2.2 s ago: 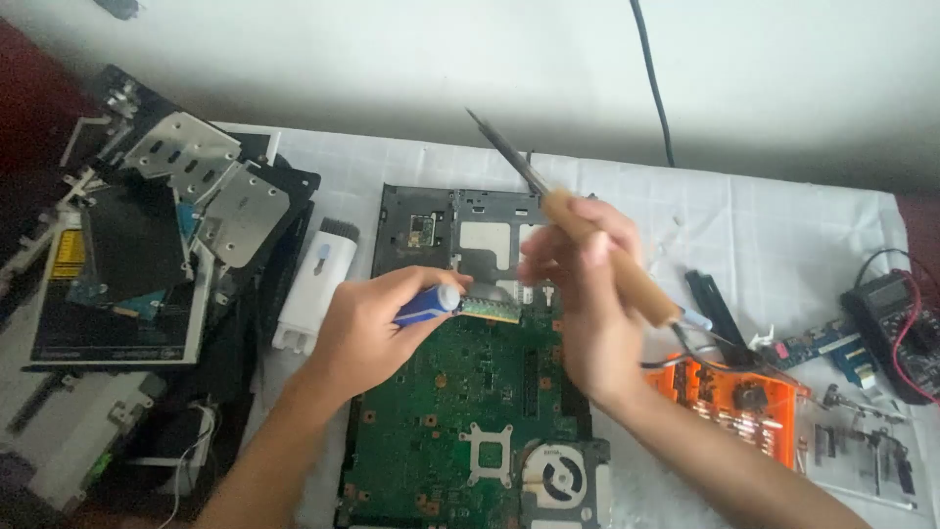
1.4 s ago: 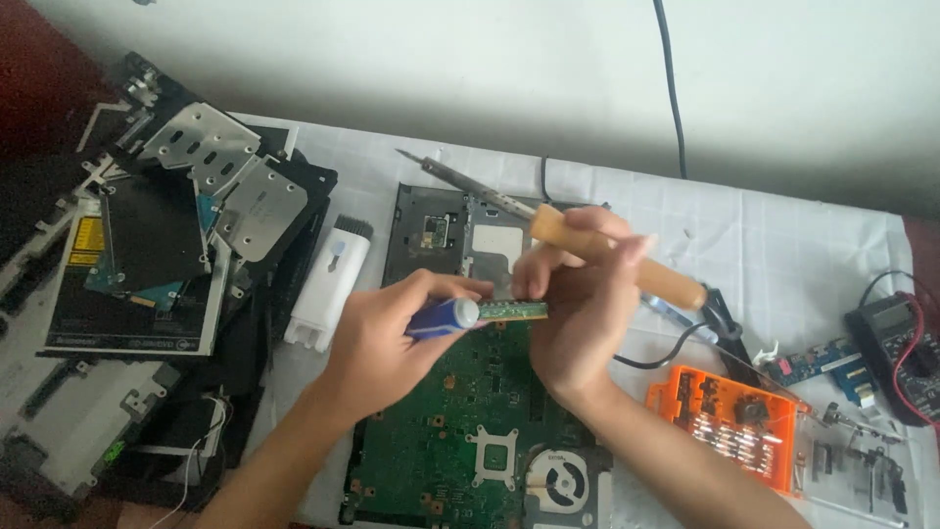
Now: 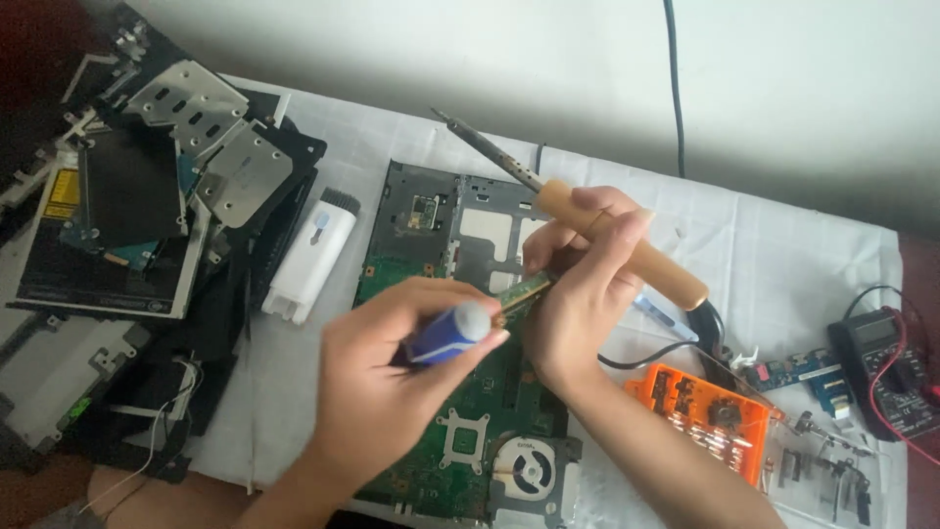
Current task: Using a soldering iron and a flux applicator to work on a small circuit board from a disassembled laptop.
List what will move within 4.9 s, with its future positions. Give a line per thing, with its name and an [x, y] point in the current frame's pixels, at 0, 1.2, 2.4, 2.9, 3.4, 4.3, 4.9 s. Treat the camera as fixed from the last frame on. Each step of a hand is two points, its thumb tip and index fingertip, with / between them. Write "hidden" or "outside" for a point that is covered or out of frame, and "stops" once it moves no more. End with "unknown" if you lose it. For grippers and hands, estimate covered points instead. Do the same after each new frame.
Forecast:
wooden-handled soldering iron: [564, 204] [562, 206] [699, 343] [694, 347] stops
blue-handled screwdriver: [436, 341] [431, 330] [421, 326] stops
small amber piece: [498, 319] [499, 300] [485, 293] stops
left hand: [503, 340]/[492, 312] [502, 334]/[478, 286] [475, 317]/[465, 307] stops
right hand: [647, 222]/[578, 205] [652, 222]/[577, 207] [793, 352]/[714, 325] [775, 359]/[710, 336] [765, 362]/[707, 341] stops

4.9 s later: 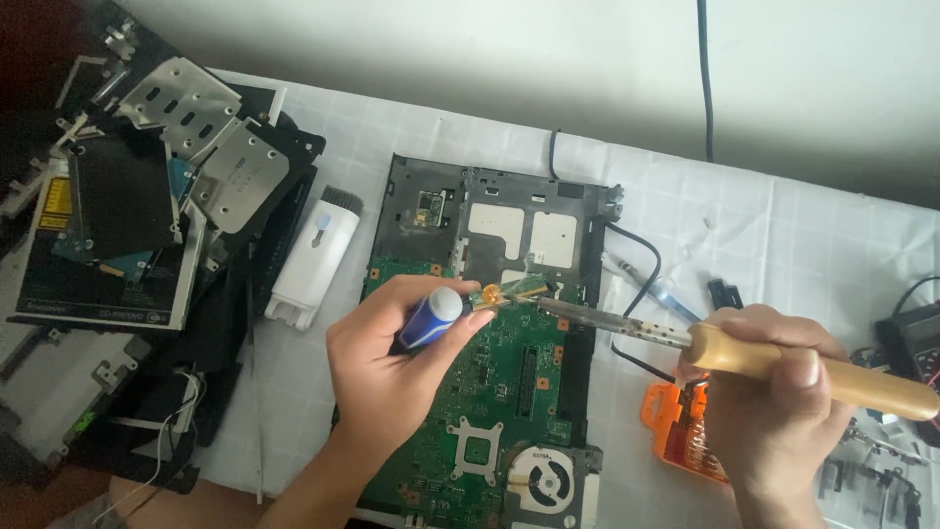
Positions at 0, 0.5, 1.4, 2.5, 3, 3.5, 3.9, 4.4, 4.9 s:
blue-handled screwdriver: [423, 323] [422, 324] [427, 348] [432, 349] stops
right hand: [795, 355]/[728, 338] [804, 358]/[736, 340] [819, 361]/[753, 346] [808, 373]/[740, 351] [810, 372]/[737, 354] [807, 372]/[735, 353] [818, 370]/[740, 356] [814, 375]/[743, 357] [818, 381]/[748, 356]

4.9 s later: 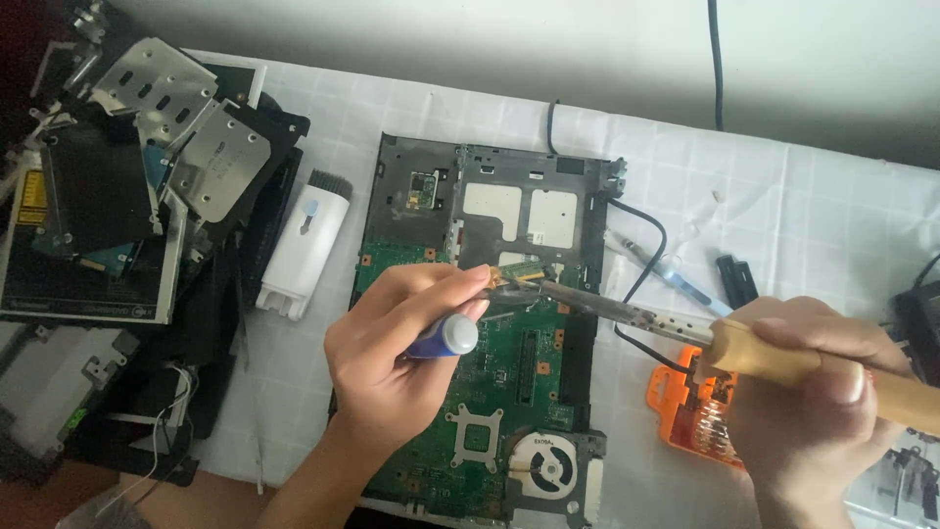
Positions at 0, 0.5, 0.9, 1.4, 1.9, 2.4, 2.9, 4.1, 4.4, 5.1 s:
wooden-handled soldering iron: [731, 347] [733, 349] [732, 348] [732, 349] [740, 349] [779, 305] [756, 274] [665, 309] stops
blue-handled screwdriver: [432, 341] [435, 339] [444, 339] [446, 340] [443, 352] [443, 358] [490, 390] [496, 411] [494, 410] [476, 419]
small green circuit board with metal card cage: [513, 276] [512, 273] [513, 272] [509, 269] [501, 274] [496, 278] [565, 336] [582, 379] [583, 379] [573, 377]
small amber piece: [493, 275] [494, 273] [495, 273] [493, 268] [489, 263] [481, 267] [559, 323] [569, 382] [567, 381] [552, 363]
left hand: [476, 309]/[478, 282] [474, 306]/[477, 274] [479, 308]/[480, 273] [479, 308]/[475, 264] [476, 307]/[473, 263] [478, 313]/[461, 245] [538, 370]/[491, 316] [553, 377]/[542, 370] [553, 376]/[536, 373] [537, 362]/[523, 358]
right hand: [842, 371]/[764, 343] [842, 370]/[764, 345] [843, 374]/[764, 344] [842, 375]/[766, 346] [849, 367]/[775, 346] [870, 355]/[825, 299] [742, 346]/[760, 335] [618, 389]/[688, 379] stops

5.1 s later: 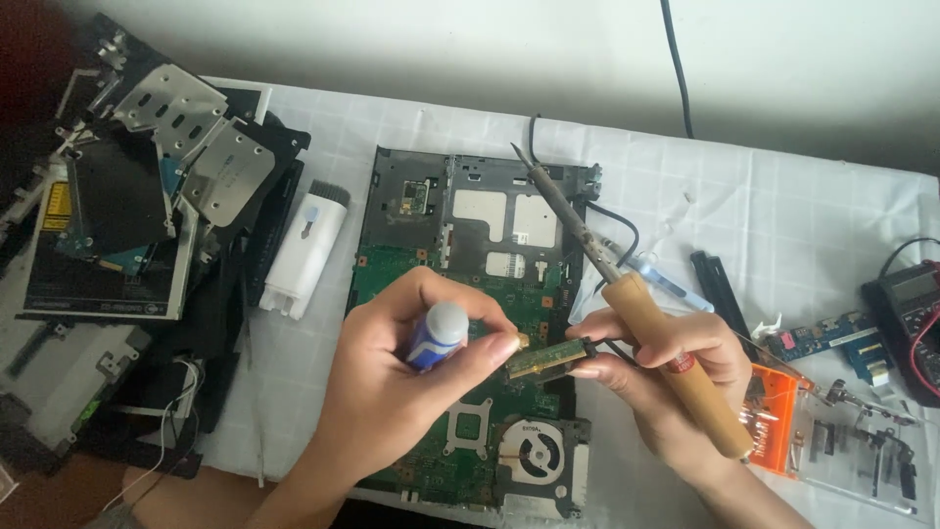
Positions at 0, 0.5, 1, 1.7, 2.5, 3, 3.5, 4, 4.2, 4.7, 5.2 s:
wooden-handled soldering iron: [629, 297] [639, 294] [644, 295] [650, 294] [651, 296] [705, 284] [724, 322] [691, 351] [693, 350] [695, 353] [751, 315]
blue-handled screwdriver: [430, 342] [371, 291] [395, 205] [395, 212] [369, 223] stops
small green circuit board with metal card cage: [548, 360] [554, 355] [561, 355] [566, 354] [564, 354] [520, 295] [483, 259] [493, 269] [490, 269] [491, 257] [510, 304]
small amber piece: [521, 339] [449, 284] hidden hidden hidden hidden hidden hidden hidden hidden hidden
left hand: [507, 338]/[496, 336] [439, 298]/[421, 284] [436, 217]/[415, 215] [425, 235]/[403, 206] [438, 260]/[435, 227] [507, 299]/[514, 280] [479, 274]/[473, 247] [480, 286]/[475, 252] [476, 287]/[474, 251] [493, 300]/[486, 300] [467, 294]/[524, 270]
right hand: [586, 372]/[649, 363] [593, 367]/[657, 361] [598, 367]/[664, 360] [604, 363]/[668, 361] [603, 365]/[669, 358] [723, 342]/[715, 349] [805, 354]/[714, 336] [740, 354]/[693, 335] [742, 359]/[693, 333] [753, 371]/[709, 333] [831, 311]/[758, 294]

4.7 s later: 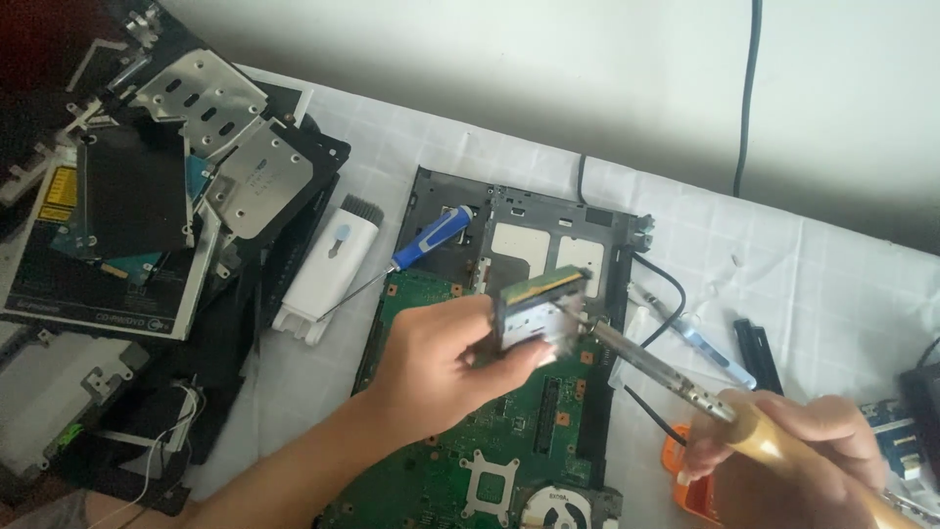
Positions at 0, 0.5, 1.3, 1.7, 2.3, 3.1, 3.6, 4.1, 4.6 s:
wooden-handled soldering iron: [752, 432] [804, 392] [789, 405] [787, 405] [781, 405] [796, 406] [803, 396] [735, 415] [720, 418]
small green circuit board with metal card cage: [539, 300] [558, 356] [558, 362] [559, 362] [557, 365] [563, 358] [551, 311] [528, 288] [528, 282]
left hand: [539, 348]/[527, 344] [517, 342]/[571, 317] [514, 347]/[564, 302] [516, 347]/[566, 304] [513, 347]/[564, 307] [512, 346]/[560, 307] [525, 333]/[504, 311] [523, 328]/[472, 342] [520, 323]/[465, 342]
right hand: [818, 463]/[771, 413] [895, 402]/[814, 372] [865, 396]/[789, 383] [869, 405]/[786, 384] [861, 399]/[784, 386] [881, 405]/[795, 384] [894, 416]/[810, 381] [793, 474]/[748, 384] [772, 448]/[745, 384]

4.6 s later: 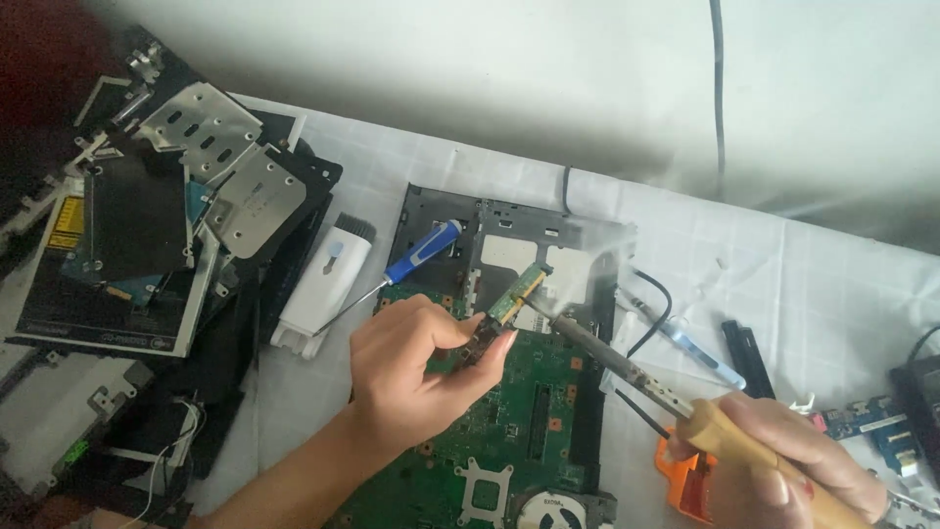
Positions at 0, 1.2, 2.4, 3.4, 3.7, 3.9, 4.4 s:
wooden-handled soldering iron: [709, 428] [718, 421] [727, 403] stops
right hand: [761, 456]/[734, 392] [777, 470]/[768, 431] [790, 434]/[771, 406] [794, 447]/[763, 404] stops

